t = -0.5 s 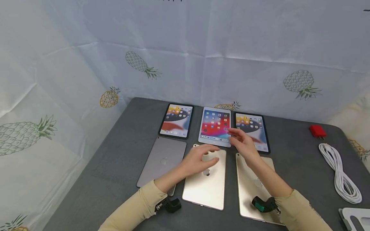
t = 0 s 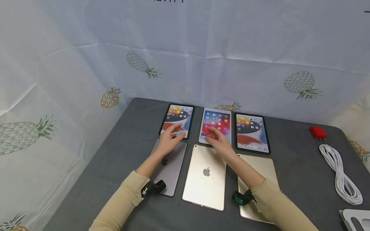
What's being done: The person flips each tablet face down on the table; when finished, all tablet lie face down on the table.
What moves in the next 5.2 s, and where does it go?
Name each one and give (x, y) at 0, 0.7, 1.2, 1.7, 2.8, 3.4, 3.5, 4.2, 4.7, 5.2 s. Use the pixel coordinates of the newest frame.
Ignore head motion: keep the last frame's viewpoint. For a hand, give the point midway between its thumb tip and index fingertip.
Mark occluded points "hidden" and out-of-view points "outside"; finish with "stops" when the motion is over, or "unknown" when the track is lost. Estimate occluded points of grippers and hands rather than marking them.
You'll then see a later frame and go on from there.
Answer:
gray tablet with black bezel: (177, 121) (177, 121) (178, 121) (178, 121) (177, 117) (183, 116) (184, 116) (187, 115) (189, 115) (191, 116)
left hand: (182, 129) (161, 124) (161, 125) (160, 125) (159, 118) (172, 117) (174, 116) (177, 116) (183, 119) (185, 124)
right hand: (206, 133) (189, 131) (189, 131) (189, 130) (187, 132) (179, 108) (179, 106) (183, 108) (186, 110) (189, 110)

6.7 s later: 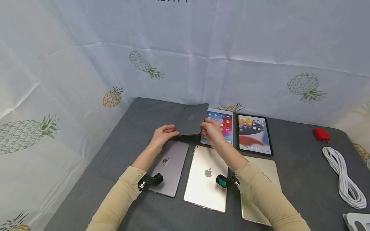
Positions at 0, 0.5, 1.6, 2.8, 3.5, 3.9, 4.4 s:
gray tablet with black bezel: (190, 120) (186, 121) (182, 120) stops
left hand: (175, 130) (171, 130) (168, 130) (186, 134) (204, 137) stops
right hand: (202, 121) (195, 127) (190, 134) (216, 125) (230, 135) stops

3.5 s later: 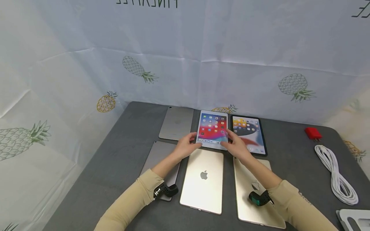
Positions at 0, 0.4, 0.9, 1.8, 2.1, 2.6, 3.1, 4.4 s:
gold tablet with white bezel: (212, 130) (213, 129) (212, 129) (209, 123) (209, 122) (212, 123) (214, 122) (216, 121)
left hand: (199, 139) (199, 137) (200, 137) (200, 128) (204, 127) (208, 128) (216, 128) (226, 134)
right hand: (225, 136) (225, 136) (225, 137) (214, 134) (212, 131) (215, 111) (215, 108) (224, 111)

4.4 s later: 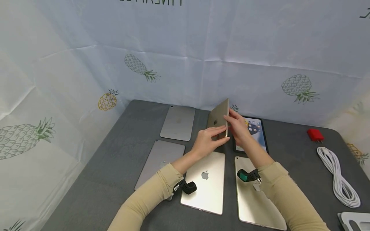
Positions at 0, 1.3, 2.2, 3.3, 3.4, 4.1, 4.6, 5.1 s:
gold tablet with white bezel: (218, 121) (213, 128) stops
left hand: (229, 134) (207, 143) (204, 139) (208, 142) (212, 142) (233, 146) (240, 148) (241, 148)
right hand: (226, 111) (227, 124) (226, 128) (232, 129) (238, 129) (271, 141) (272, 147) (271, 148)

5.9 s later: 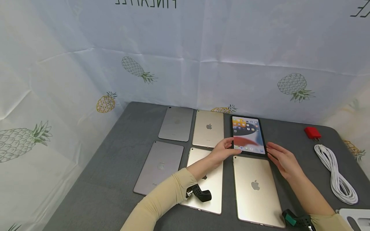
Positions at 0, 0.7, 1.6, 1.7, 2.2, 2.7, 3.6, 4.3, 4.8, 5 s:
gray tablet with black bezel: (248, 135) (247, 133) (247, 129) (247, 128) (250, 127) (252, 126) (254, 126) (252, 125) (252, 127) (251, 129)
left hand: (239, 146) (236, 140) (245, 134) (246, 134) (252, 132) (258, 134) (264, 134) (267, 137) (257, 144) (251, 146)
right hand: (269, 145) (267, 145) (260, 144) (259, 144) (259, 144) (261, 138) (256, 110) (263, 111) (266, 116) (266, 119)

